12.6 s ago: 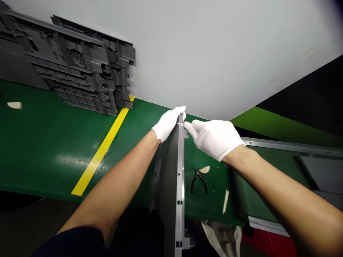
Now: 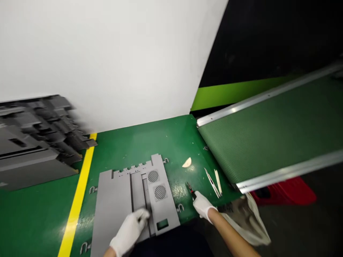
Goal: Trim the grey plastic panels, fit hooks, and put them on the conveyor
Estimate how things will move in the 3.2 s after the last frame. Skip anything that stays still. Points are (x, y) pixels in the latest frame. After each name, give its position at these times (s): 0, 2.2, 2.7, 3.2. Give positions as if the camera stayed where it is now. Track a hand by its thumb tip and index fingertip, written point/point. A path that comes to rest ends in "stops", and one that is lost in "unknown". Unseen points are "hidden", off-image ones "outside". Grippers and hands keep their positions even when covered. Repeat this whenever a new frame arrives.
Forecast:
grey plastic panel: (134, 203) (141, 196) (150, 186) (150, 186)
red and black cutting pliers: (191, 191) (183, 218) (185, 219) (197, 209)
small grey plastic hook: (180, 208) (184, 207) (192, 176) hidden
left hand: (149, 217)/(149, 224) (193, 213)/(182, 210) (199, 178)/(191, 184) (206, 171)/(205, 169)
right hand: (197, 203)/(193, 201) (182, 222)/(184, 228) (187, 222)/(188, 232) (198, 210)/(195, 219)

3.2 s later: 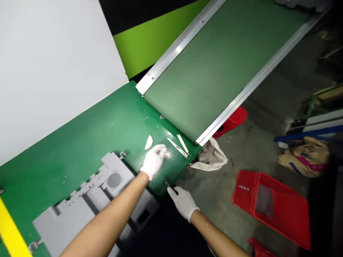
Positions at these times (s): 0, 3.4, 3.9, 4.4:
grey plastic panel: (94, 211) hidden (114, 207) (112, 201)
red and black cutting pliers: (169, 186) (170, 171) (169, 185) (163, 186)
small grey plastic hook: (34, 247) hidden (158, 176) (158, 176)
right hand: (170, 188)/(171, 195) (171, 173)/(170, 183) (169, 186)/(173, 193) (163, 187)/(167, 192)

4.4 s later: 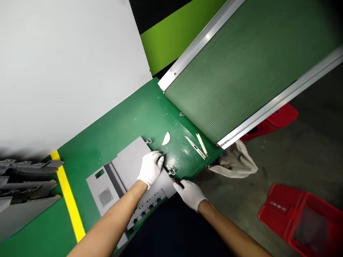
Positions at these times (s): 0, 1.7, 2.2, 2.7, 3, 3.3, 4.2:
red and black cutting pliers: (177, 182) (177, 173) (183, 174) (156, 156) (154, 152) (154, 152) (147, 149)
small grey plastic hook: (172, 171) (176, 150) hidden hidden hidden hidden hidden
left hand: (163, 157)/(163, 157) (184, 152)/(177, 158) (165, 137)/(163, 136) (131, 144)/(131, 146) (132, 145)/(131, 147) (130, 144)/(131, 147) (132, 139)/(132, 144)
right hand: (176, 183)/(180, 189) (180, 175)/(182, 181) (184, 174)/(185, 184) (154, 156)/(159, 163) (149, 150)/(155, 158) (149, 150)/(155, 157) (144, 150)/(150, 155)

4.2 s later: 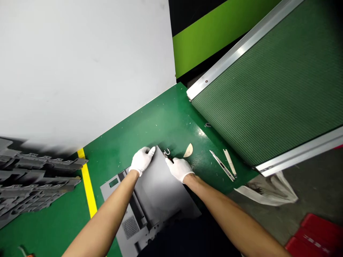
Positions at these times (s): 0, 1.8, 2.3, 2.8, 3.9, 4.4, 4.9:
grey plastic panel: (149, 201) (166, 187) (148, 222) outside outside outside hidden
metal utility knife: (222, 166) (222, 166) (217, 154) (182, 222) hidden outside (77, 246)
red and black cutting pliers: (168, 157) (206, 187) (197, 188) stops
left hand: (157, 148)/(154, 151) (176, 139)/(167, 141) unknown
right hand: (167, 160)/(172, 165) (211, 191)/(210, 198) (219, 164)/(219, 162) (177, 232)/(182, 241) unknown

